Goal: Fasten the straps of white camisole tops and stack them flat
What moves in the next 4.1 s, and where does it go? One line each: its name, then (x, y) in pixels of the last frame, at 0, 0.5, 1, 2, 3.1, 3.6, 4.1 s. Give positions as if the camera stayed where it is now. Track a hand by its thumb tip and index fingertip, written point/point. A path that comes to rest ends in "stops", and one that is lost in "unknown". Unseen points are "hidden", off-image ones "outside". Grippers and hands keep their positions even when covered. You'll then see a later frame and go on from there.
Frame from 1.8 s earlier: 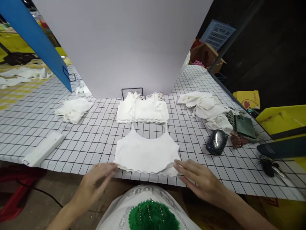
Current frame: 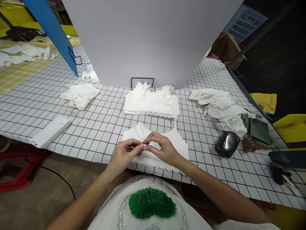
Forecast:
white camisole top: (157, 157) (155, 150) (155, 149) (155, 151) (155, 148) (153, 150) (161, 149)
left hand: (145, 145)/(145, 147) (144, 132)/(144, 134) (140, 138)/(138, 135) (141, 137)/(141, 139) (135, 133)/(134, 128) (170, 127)/(168, 125) (187, 113)/(177, 116)
right hand: (142, 147)/(141, 146) (146, 133)/(146, 135) (156, 120)/(157, 122) (144, 133)/(147, 137) (155, 99)/(153, 99) (174, 120)/(178, 123) (179, 128)/(181, 132)

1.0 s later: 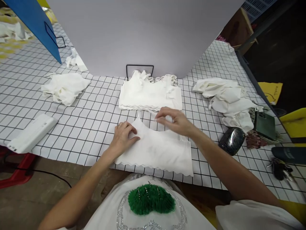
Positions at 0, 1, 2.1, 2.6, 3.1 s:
white camisole top: (155, 151) (154, 152) (155, 149) (152, 149) (162, 151)
left hand: (138, 136)/(136, 133) (139, 136)/(139, 138) (132, 132)/(131, 126) (172, 126)/(170, 123) (193, 110)/(181, 112)
right hand: (157, 118)/(157, 120) (143, 131)/(146, 136) (155, 92)/(152, 92) (176, 115)/(180, 119) (182, 126)/(184, 130)

